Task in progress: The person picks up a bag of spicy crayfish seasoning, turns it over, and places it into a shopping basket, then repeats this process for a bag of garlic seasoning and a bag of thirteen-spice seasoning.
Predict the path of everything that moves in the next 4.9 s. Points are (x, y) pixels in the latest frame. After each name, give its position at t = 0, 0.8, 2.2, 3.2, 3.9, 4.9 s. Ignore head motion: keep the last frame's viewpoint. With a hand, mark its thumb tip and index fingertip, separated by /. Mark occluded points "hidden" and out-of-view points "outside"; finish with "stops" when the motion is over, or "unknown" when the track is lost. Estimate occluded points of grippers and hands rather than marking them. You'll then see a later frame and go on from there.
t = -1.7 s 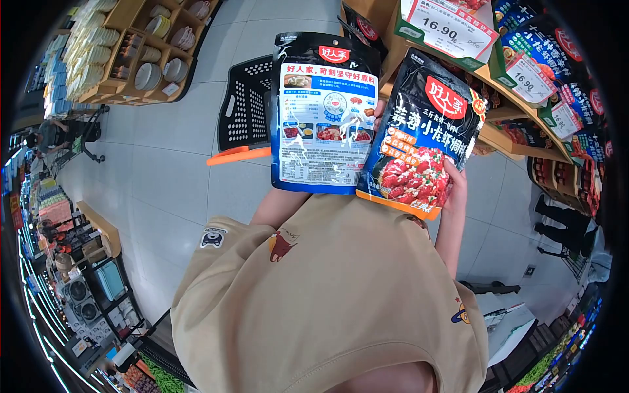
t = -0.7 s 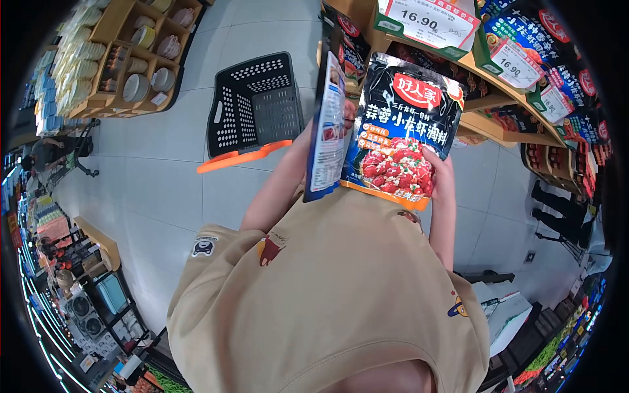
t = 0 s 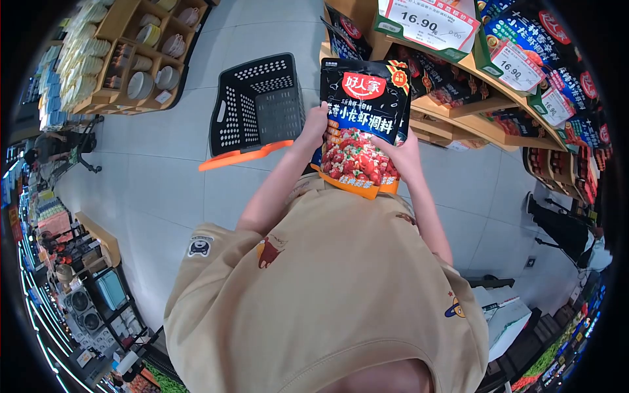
orange-bottomed crayfish seasoning bag: (364, 126) (330, 129) (285, 127) (274, 135) stops
orange-bottomed garlic crayfish seasoning bag: (362, 190) (294, 143) hidden hidden hidden hidden
green-bottomed thirteen-spice seasoning bag: (344, 39) (344, 39) (344, 39) (309, 15) (358, 73) (390, 106)
left hand: (326, 102)/(336, 112) (301, 95)/(295, 86) (276, 128)/(276, 131) (328, 44)/(328, 39) (321, 97)/(319, 100) (329, 94)/(337, 104)
right hand: (376, 138)/(383, 124) (357, 138)/(358, 115) (384, 237)/(385, 235) (390, 233)/(392, 231) (391, 161)/(394, 151) (392, 172)/(393, 164)

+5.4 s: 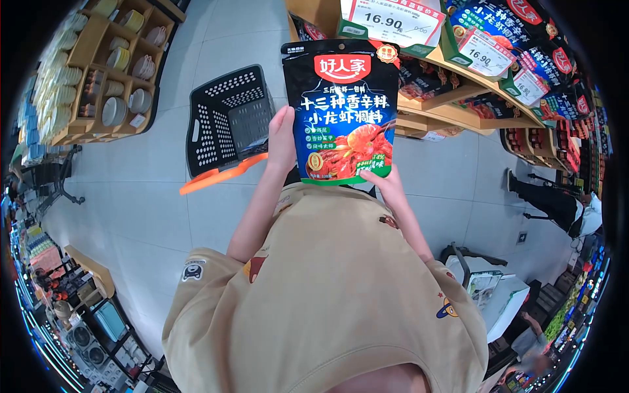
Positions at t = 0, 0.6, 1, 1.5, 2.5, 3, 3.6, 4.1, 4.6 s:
green-bottomed thirteen-spice seasoning bag: (342, 112) (339, 110) (292, 119) (305, 121) (324, 118) stops
left hand: (291, 106)/(301, 114) (281, 104)/(292, 110) (307, 92)/(315, 102) (308, 104)/(333, 108) (259, 103)/(285, 94) (260, 102)/(286, 93) unknown
right hand: (362, 171)/(363, 163) (355, 169)/(356, 161) (321, 204)/(317, 168) (330, 174)/(329, 154) (344, 169)/(344, 154) stops

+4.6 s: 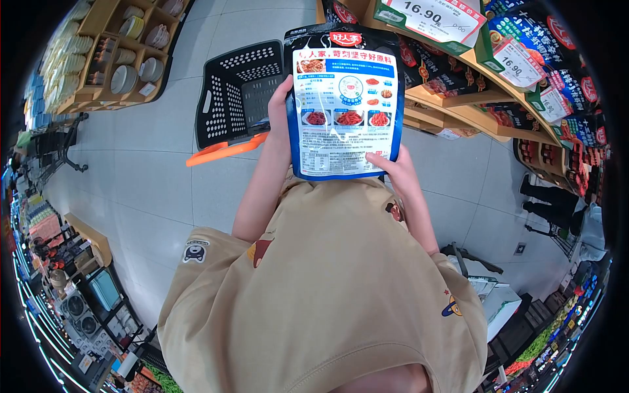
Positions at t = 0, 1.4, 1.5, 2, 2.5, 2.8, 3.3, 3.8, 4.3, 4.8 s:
green-bottomed thirteen-spice seasoning bag: (344, 102) (334, 138) (333, 139) (319, 114) (235, 84) (243, 103) (262, 105) (272, 117) stops
left hand: (289, 77)/(316, 71) (270, 81)/(289, 94) (279, 100)/(288, 104) (267, 105)/(274, 89) (218, 71)/(219, 64) (230, 86)/(233, 84) (248, 101)/(253, 96) (264, 120)/(265, 120) (268, 111)/(269, 112) (286, 105)/(287, 101)

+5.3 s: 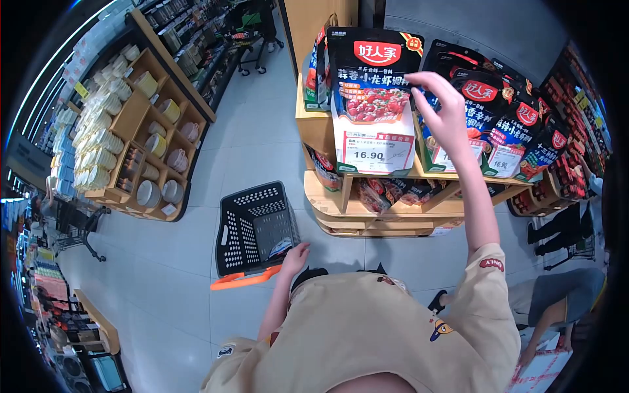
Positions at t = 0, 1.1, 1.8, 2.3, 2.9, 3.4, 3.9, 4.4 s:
black shopping basket with orange handle: (255, 231) (255, 231) (251, 228) (247, 194) (245, 173) (238, 172) stops
green-bottomed thirteen-spice seasoning bag: (316, 67) (316, 67) (317, 65) (316, 66) (326, 63) (333, 64) (287, 34) (303, 131)
left hand: (308, 251)/(308, 245) (297, 261)/(297, 254) (255, 263)/(254, 269) (245, 220)/(243, 224) (244, 196)/(241, 200) (237, 175)/(237, 176) (250, 125)/(254, 116) (237, 127)/(249, 126)
right hand: (419, 92)/(414, 81) (406, 39)/(402, 21) (310, 24)/(320, 21) (308, 28)/(318, 24) (317, 25)/(327, 16) (322, 25)/(331, 23) outside (273, 46)/(268, 52)

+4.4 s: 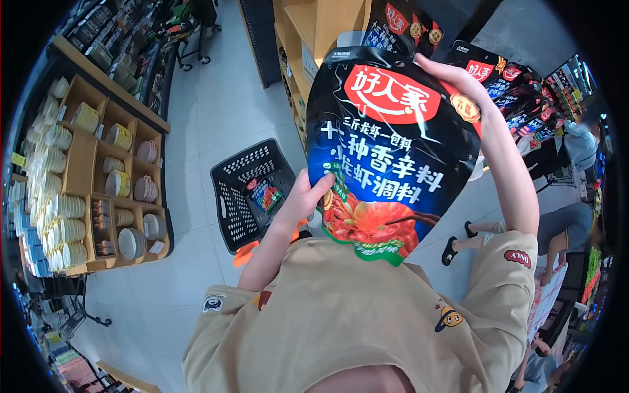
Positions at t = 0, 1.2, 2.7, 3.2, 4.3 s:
green-bottomed thirteen-spice seasoning bag: (388, 152) (336, 158) (337, 158) (336, 159) (297, 172)
left hand: (329, 173)/(339, 164) (299, 177)/(317, 174) (312, 164)/(314, 166) (304, 161)/(309, 164) (328, 159)/(340, 167)
right hand: (424, 60)/(404, 63) (359, 202)/(360, 182) (362, 195)/(362, 183) (369, 192)/(366, 177) (355, 201)/(357, 187)

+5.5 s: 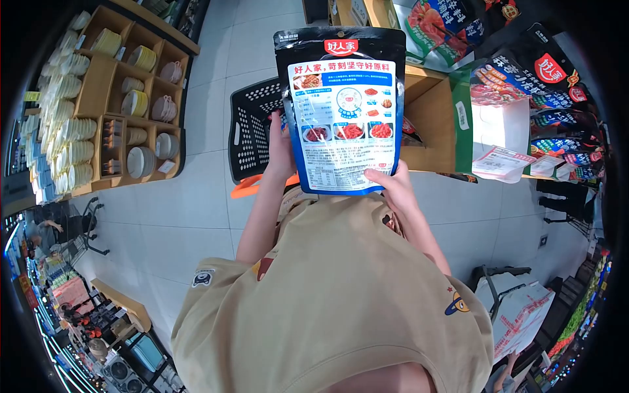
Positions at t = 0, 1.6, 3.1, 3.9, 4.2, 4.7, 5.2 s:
green-bottomed thirteen-spice seasoning bag: (342, 110) (358, 107) (351, 132) (394, 40) outside outside outside
right hand: (368, 173)/(367, 154) (374, 168)/(374, 154) (358, 176)/(338, 187) (402, 114)/(406, 117) (451, 57)/(459, 41) (441, 33)/(444, 28) (426, 45)/(427, 36)

